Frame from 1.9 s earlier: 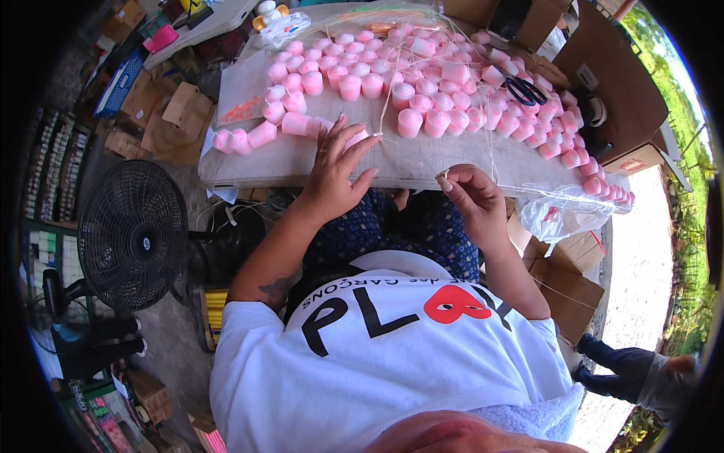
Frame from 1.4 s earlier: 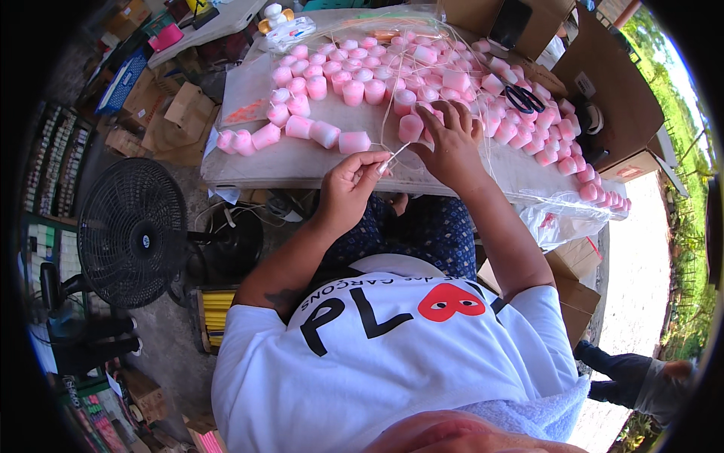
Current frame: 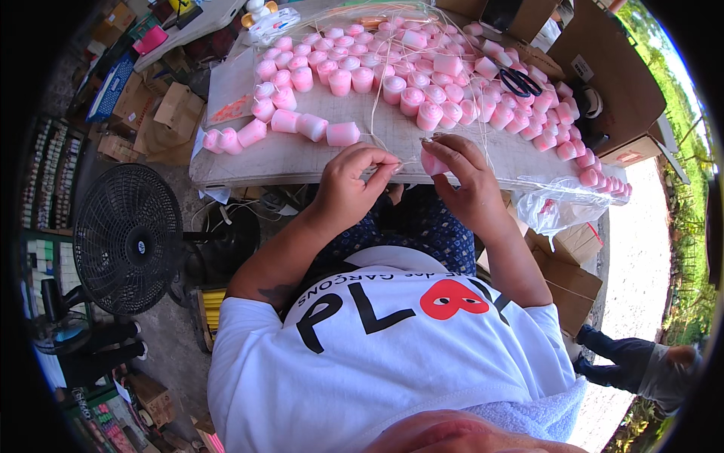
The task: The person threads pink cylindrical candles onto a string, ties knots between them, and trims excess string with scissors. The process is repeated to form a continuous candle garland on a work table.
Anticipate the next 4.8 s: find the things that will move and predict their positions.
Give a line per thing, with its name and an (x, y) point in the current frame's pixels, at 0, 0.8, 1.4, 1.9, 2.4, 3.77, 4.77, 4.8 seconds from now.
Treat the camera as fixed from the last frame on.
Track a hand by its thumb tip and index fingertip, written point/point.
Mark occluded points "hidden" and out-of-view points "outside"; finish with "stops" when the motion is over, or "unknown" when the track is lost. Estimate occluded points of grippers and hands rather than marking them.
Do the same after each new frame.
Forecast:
pink cylindrical candle: (434, 160) (447, 162) (414, 156) (411, 159) (400, 158) (422, 129) (402, 131) (402, 131)
white wick string: (402, 164) (423, 162) (391, 163) (426, 164) (426, 149) (431, 139) (439, 156) (438, 155)
left hand: (390, 166)/(390, 162) (409, 163)/(411, 157) (416, 178)/(416, 134) (414, 178)/(410, 142) (407, 171)/(415, 146) (424, 137)/(420, 141) (430, 149)/(428, 143) (429, 149)/(427, 143)
right hand: (442, 176)/(428, 143) (446, 183)/(451, 145) (416, 179)/(431, 145) (439, 161)/(438, 144) (436, 153)/(435, 146) (433, 156)/(435, 142) (444, 160)/(446, 154) (443, 162)/(445, 156)

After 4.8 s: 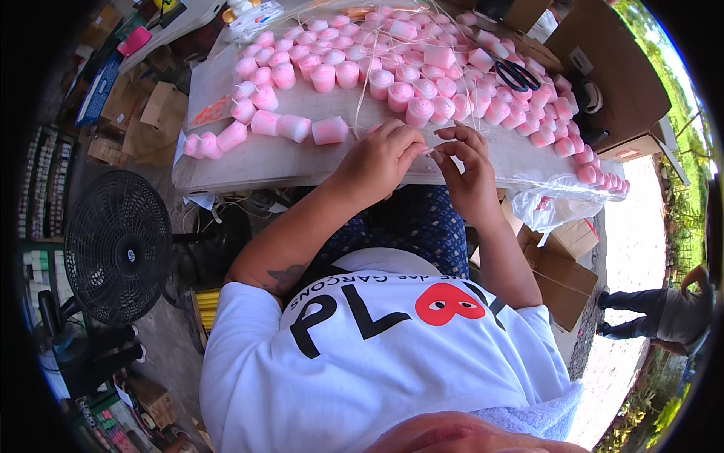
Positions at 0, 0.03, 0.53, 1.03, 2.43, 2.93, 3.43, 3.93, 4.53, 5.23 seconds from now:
black-handled scissors: (515, 75) (515, 75) (515, 75) (515, 75) (515, 75) (515, 75) (515, 75) (515, 75) (515, 75) (530, 64)
pink cylindrical candle: (389, 128) (388, 128) (378, 129) hidden (387, 122) (382, 122) (381, 124) (380, 122) (385, 123) (422, 93)
white wick string: (429, 152) (428, 152) (422, 140) (417, 145) (409, 151) (411, 145) (408, 145) (409, 150) (383, 157) (393, 163)
left hand: (419, 145)/(417, 139) (418, 146)/(416, 139) (418, 142)/(411, 138) (406, 140)/(405, 135) (408, 141)/(398, 141) (409, 138)/(391, 146) (409, 139)/(394, 148) (405, 146)/(391, 151) (375, 150)/(384, 108) (432, 114)/(418, 76)
right hand: (435, 156)/(437, 150) (433, 158)/(435, 152) (426, 151)/(425, 148) (427, 155)/(425, 148) (419, 156)/(405, 149) (419, 155)/(419, 145) (414, 156)/(415, 142) (429, 166)/(427, 156) (497, 84)/(498, 75) (534, 68)/(536, 45)

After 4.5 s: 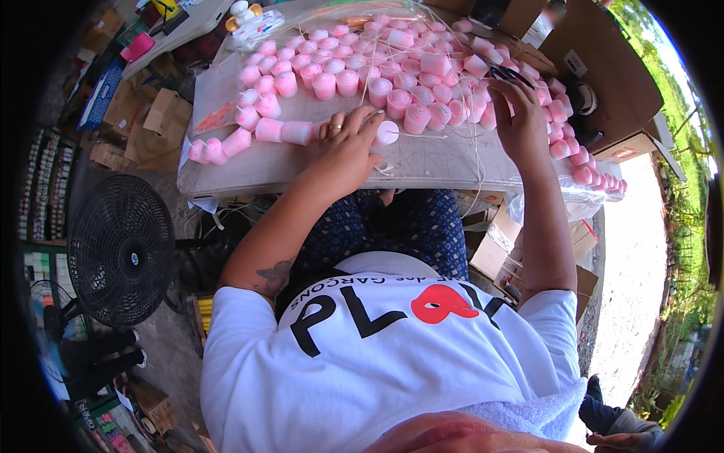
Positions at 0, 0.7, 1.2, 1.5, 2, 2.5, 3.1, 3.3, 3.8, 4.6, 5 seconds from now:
black-handled scissors: (506, 74) (525, 70) (528, 113) (604, 150) (511, 121) (538, 125) (502, 114) (562, 128) (520, 150) (515, 119) (475, 67)
pink cylindrical candle: (385, 133) (421, 103) (432, 48) (407, 107) (403, 112) (403, 117) (407, 115) (404, 109) (444, 140) (457, 153) (457, 153)
pink cylindrical candle: (236, 143) (236, 143) (236, 143) (236, 143) (236, 143) (236, 143) (236, 143) (236, 143) (236, 143) (248, 155) (270, 103)
pink cylindrical candle: (269, 130) (269, 130) (269, 130) (269, 130) (269, 130) (269, 130) (269, 130) (269, 130) (269, 130) (269, 130) (305, 104)
pale pink and white candle: (297, 133) (297, 133) (297, 133) (297, 133) (297, 133) (297, 133) (297, 133) (297, 133) (297, 133) (297, 133) (315, 128)
pink cylindrical candle: (332, 136) (332, 136) (332, 136) (332, 136) (332, 136) (332, 136) (332, 136) (332, 136) (332, 136) (332, 136) (340, 154)
white wick string: (382, 165) (392, 170) (378, 166) (392, 167) hidden hidden hidden (388, 174) (394, 159) (402, 139) (406, 157)
left hand: (375, 159)/(383, 118) (428, 123)/(415, 86) (449, 72)/(436, 27) (420, 126)/(405, 82) (419, 132)/(406, 92) (417, 130)/(406, 89) (416, 131)/(404, 93) (425, 133)/(410, 91) (423, 160)/(430, 123) (257, 157)/(248, 134) (264, 77)/(290, 81)
right hand: (491, 92)/(492, 83) (527, 75)/(530, 52) (508, 125)/(502, 91) (583, 160)/(601, 102) (453, 144)/(479, 96) (483, 137)/(518, 89) (454, 135)/(492, 87) (516, 122)/(549, 83) (506, 168)/(517, 139) (522, 142)/(526, 125) (491, 83)/(490, 66)

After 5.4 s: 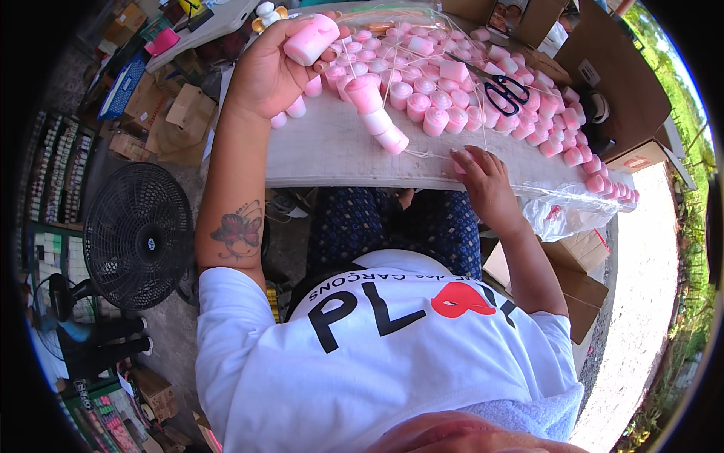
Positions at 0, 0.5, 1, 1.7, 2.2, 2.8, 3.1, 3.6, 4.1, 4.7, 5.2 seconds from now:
black-handled scissors: (498, 88) (498, 88) (498, 88) (492, 91) (585, 89) (422, 242) (422, 242) (416, 236) (414, 234) (474, 186) (512, 168)
pink cylindrical candle: (460, 162) (401, 35) (402, 60) stops
pink cylindrical candle: (311, 40) (297, 41) (357, 179) (358, 222) (350, 226) (343, 224) (347, 228) (353, 228) (355, 230) (285, 154) (272, 136)
pink cylindrical candle: (364, 94) (340, 75) (371, 127) stops
pale pink and white candle: (377, 120) (357, 83) (376, 103) stops
pink cylindrical candle: (393, 139) (369, 61) (379, 75) stops
white wick string: (428, 156) (332, 56) (366, 155) (371, 171) (371, 171) (362, 167) (367, 168) (375, 170) (376, 170) (371, 177) (371, 177)
left hand: (296, 20)/(335, 18) (285, 35)/(308, 5) (360, 189)/(365, 135) (362, 241)/(379, 181) (353, 247)/(374, 183) (346, 239)/(365, 169) (349, 243)/(372, 173) (354, 244)/(379, 177) (357, 245)/(382, 178) (302, 164)/(285, 122) (326, 154)/(320, 128)
right hand: (458, 177)/(453, 152) (404, 40)/(393, 26) (477, 133)/(478, 114) (494, 91)/(499, 87) (583, 113)/(592, 105) (431, 267)/(421, 259) (431, 265)/(422, 258) (431, 262)/(415, 254) (422, 258)/(413, 251) (463, 208)/(465, 198) (520, 188)/(527, 171)

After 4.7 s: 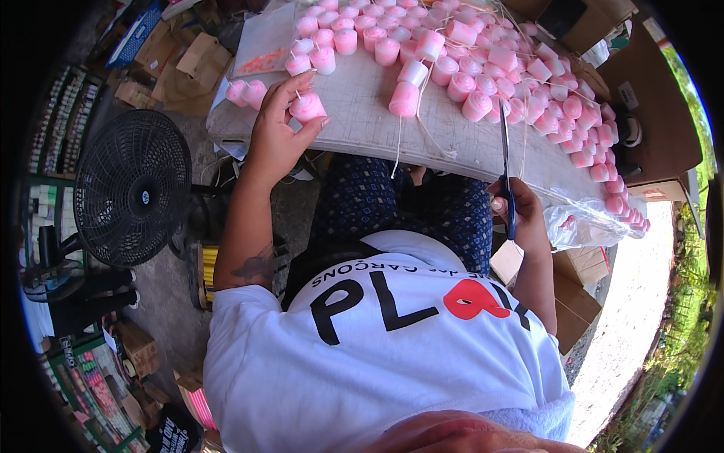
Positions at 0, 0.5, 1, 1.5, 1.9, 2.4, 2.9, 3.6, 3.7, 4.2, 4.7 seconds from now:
black-handled scissors: (507, 181) (544, 170) (545, 175) (543, 171) (546, 164) stops
pink cylindrical candle: (308, 110) (296, 87) stops
pink cylindrical candle: (404, 100) (404, 100) (401, 98) (375, 93) (383, 99) (423, 116) (426, 129) (338, 160) (342, 140) (365, 152) (367, 133)
pale pink and white candle: (413, 75) (413, 75) (413, 75) (402, 78) (407, 79) (424, 88) (423, 98) stops
pink cylindrical candle: (430, 45) (430, 45) (430, 45) (431, 53) (432, 56) (430, 59) (425, 71) stops
white wick string: (398, 149) (398, 149) (360, 118) (338, 110) (347, 135) (424, 179) (430, 171) (407, 153) (421, 143) (416, 138) (398, 153)
left hand: (324, 123)/(313, 75) (353, 116)/(352, 86) (383, 111)/(392, 91) (350, 111)/(352, 102) (359, 135)/(362, 124) (411, 182)/(428, 166) (409, 136)/(433, 118) (335, 177)/(333, 133) (331, 143)/(345, 114) (367, 161)/(368, 122) (344, 123)/(366, 124)
right hand: (490, 201)/(492, 190) (546, 192)/(556, 176) (549, 195)/(557, 176) (551, 192)/(559, 171) (562, 180)/(569, 161) (421, 172)/(419, 147) (451, 158)/(450, 126) (412, 160)/(402, 144) (422, 157)/(411, 142) (422, 156)/(421, 151) (414, 167)/(416, 158)

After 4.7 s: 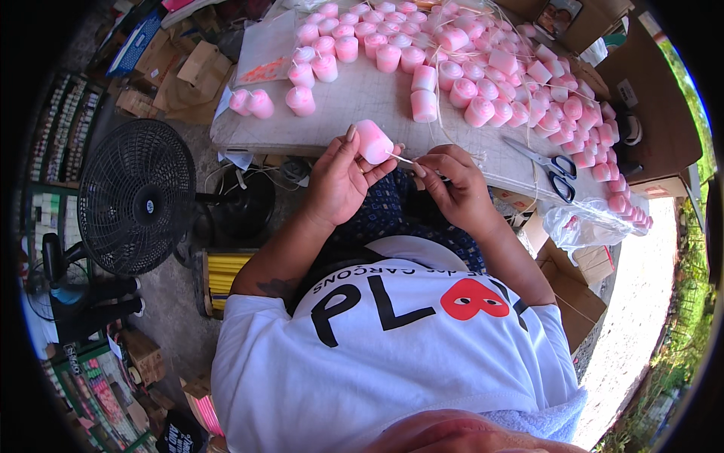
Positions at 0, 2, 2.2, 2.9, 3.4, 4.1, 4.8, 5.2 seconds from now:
pink cylindrical candle: (371, 142) (371, 155) (372, 156) (390, 151) (401, 156) (417, 140) (432, 125) (435, 125)
white wick string: (402, 160) (400, 164) (400, 165) (425, 156) (426, 155) (444, 163) (453, 164) (458, 168)
left hand: (347, 131)/(369, 131) (352, 122)/(366, 122) (355, 124)/(365, 122) (381, 152)/(390, 134) (395, 166)/(380, 139) (442, 184)/(447, 156) (433, 163)/(450, 144) (447, 163)/(451, 158)
right hand: (418, 174)/(419, 165) (421, 177)/(420, 173) (421, 177)/(420, 173) (430, 166)/(426, 150) (434, 168)/(425, 140) (437, 179)/(439, 167) (464, 169)/(469, 157) (453, 177)/(452, 162)

